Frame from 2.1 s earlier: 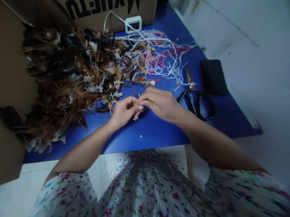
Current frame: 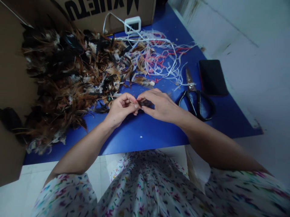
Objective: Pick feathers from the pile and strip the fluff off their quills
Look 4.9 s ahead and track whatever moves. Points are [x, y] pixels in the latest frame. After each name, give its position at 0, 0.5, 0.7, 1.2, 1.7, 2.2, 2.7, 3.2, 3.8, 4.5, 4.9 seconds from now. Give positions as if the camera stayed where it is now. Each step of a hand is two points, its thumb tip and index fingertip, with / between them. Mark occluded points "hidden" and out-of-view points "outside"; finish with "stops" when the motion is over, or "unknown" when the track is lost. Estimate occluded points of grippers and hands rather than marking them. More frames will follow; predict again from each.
fluffy brown feather bunch: [146, 104] [147, 104] [144, 107] [146, 110] [148, 111] [146, 110] [145, 111] [147, 106] [146, 100] [124, 79] [127, 83]
left hand: [142, 105]/[134, 103] [140, 101]/[132, 101] [137, 101]/[132, 101] [137, 101]/[133, 101] [139, 101]/[133, 101] [136, 98]/[129, 98] [133, 97]/[127, 97] [133, 97]/[130, 98] [134, 98]/[135, 103] [123, 89]/[125, 95] [125, 90]/[124, 98]
right hand: [143, 107]/[138, 104] [142, 105]/[139, 104] [140, 103]/[140, 102] [135, 103]/[138, 102] [139, 102]/[141, 104] [142, 104]/[142, 105] [140, 105]/[143, 107] [145, 103]/[144, 101] [142, 99]/[145, 100] [140, 102]/[144, 105] [139, 102]/[143, 106]

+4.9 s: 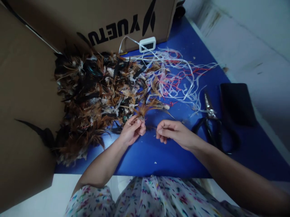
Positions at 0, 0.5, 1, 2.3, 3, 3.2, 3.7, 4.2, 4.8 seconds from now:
fluffy brown feather bunch: [143, 110] [145, 108] [150, 118] hidden hidden hidden hidden hidden hidden
left hand: [142, 120]/[140, 123] [145, 123]/[141, 123] [147, 131]/[142, 128] [47, 162]/[36, 152] [139, 187]/[152, 168] [137, 183]/[151, 158] [138, 140]/[151, 123] [137, 114]/[147, 101] [137, 103]/[141, 94]
right hand: [156, 131]/[159, 133] [149, 134]/[148, 135] [149, 135]/[148, 135] [156, 144]/[149, 139] [162, 177]/[154, 160] [158, 169]/[149, 151] [144, 136]/[140, 120] [141, 109]/[138, 100] [142, 95]/[141, 90]

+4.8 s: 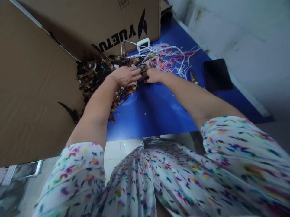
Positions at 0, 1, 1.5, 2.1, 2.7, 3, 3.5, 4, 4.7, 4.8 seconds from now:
left hand: [137, 85]/[140, 79] [100, 57]/[101, 48] [110, 72]/[114, 72] [124, 88]/[127, 88] [129, 87]/[133, 87] [133, 88]/[136, 88] [141, 92]/[144, 93] [150, 100]/[154, 102] stops
right hand: [142, 83]/[141, 79] [144, 76]/[139, 75] [149, 86]/[150, 87] [149, 83]/[149, 84] [154, 85]/[152, 85] [154, 85]/[152, 86] [150, 87]/[149, 88] [150, 88]/[149, 89] stops

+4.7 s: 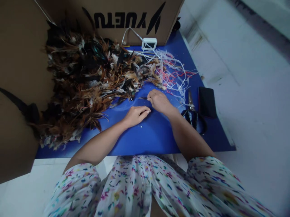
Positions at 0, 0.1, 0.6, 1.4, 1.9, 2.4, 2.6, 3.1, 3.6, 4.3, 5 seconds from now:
small dark feather: [143, 98] [143, 97] [143, 95] [141, 96] [141, 96] [148, 105] [149, 106] [146, 104] [145, 101] [148, 106] [148, 104]
glossy green-black feather: hidden hidden hidden hidden hidden hidden hidden [140, 92] [157, 85] hidden hidden
left hand: [149, 112]/[152, 113] [149, 111]/[151, 113] [147, 107]/[142, 108] [142, 106]/[137, 109] [140, 105]/[137, 108] [143, 109]/[139, 112] stops
right hand: [149, 99]/[148, 99] [148, 98]/[147, 99] [142, 98]/[146, 100] [140, 101]/[142, 103] [140, 101]/[143, 102] [137, 98]/[135, 94] [134, 101]/[131, 95] [144, 94]/[143, 93] [160, 87]/[163, 84] [130, 88]/[124, 86] [140, 87]/[141, 88]

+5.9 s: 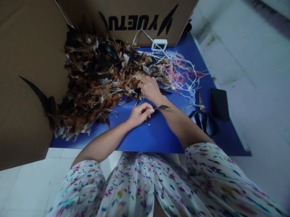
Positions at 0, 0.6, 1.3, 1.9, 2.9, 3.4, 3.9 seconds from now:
small dark feather: [163, 108] [157, 100] [150, 93] [151, 93] [152, 96] [152, 92] [135, 82]
black feather with tan base: hidden [169, 61] [164, 92] [162, 92] [161, 90] [159, 97] hidden
left hand: [155, 109]/[152, 112] [153, 105]/[148, 109] [151, 103]/[144, 105] [151, 103]/[145, 105] [153, 104]/[147, 106] [149, 100]/[143, 104] [136, 91]/[133, 98]
right hand: [139, 86]/[136, 90] [162, 62]/[159, 65] [158, 93]/[159, 92] [153, 98]/[156, 95] [152, 99]/[155, 95] [154, 103]/[156, 92] [152, 98]/[145, 99]

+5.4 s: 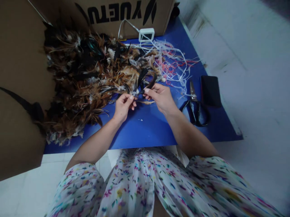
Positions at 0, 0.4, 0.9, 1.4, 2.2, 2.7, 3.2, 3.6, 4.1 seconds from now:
small dark feather: [140, 80] [140, 79] [142, 82] [145, 82] [147, 84] [146, 84] [145, 85] [140, 82] [114, 76]
slender dark brown feather: [152, 83] [154, 90] [149, 88] [149, 88] [151, 90] [151, 92] [150, 96] [145, 86] hidden
left hand: [135, 96]/[132, 99] [136, 96]/[133, 100] [138, 97]/[134, 101] [138, 97]/[135, 101] [140, 99]/[138, 101] [140, 99]/[137, 103] [141, 100]/[140, 105] [137, 96]/[136, 100] [120, 86]/[122, 91]
right hand: [143, 90]/[146, 91] [139, 98]/[142, 91] [140, 94]/[141, 95] [139, 94]/[140, 95] [138, 95]/[142, 94] [136, 97]/[141, 95] [139, 97]/[140, 97] [140, 93]/[140, 92] [132, 102]/[128, 103]

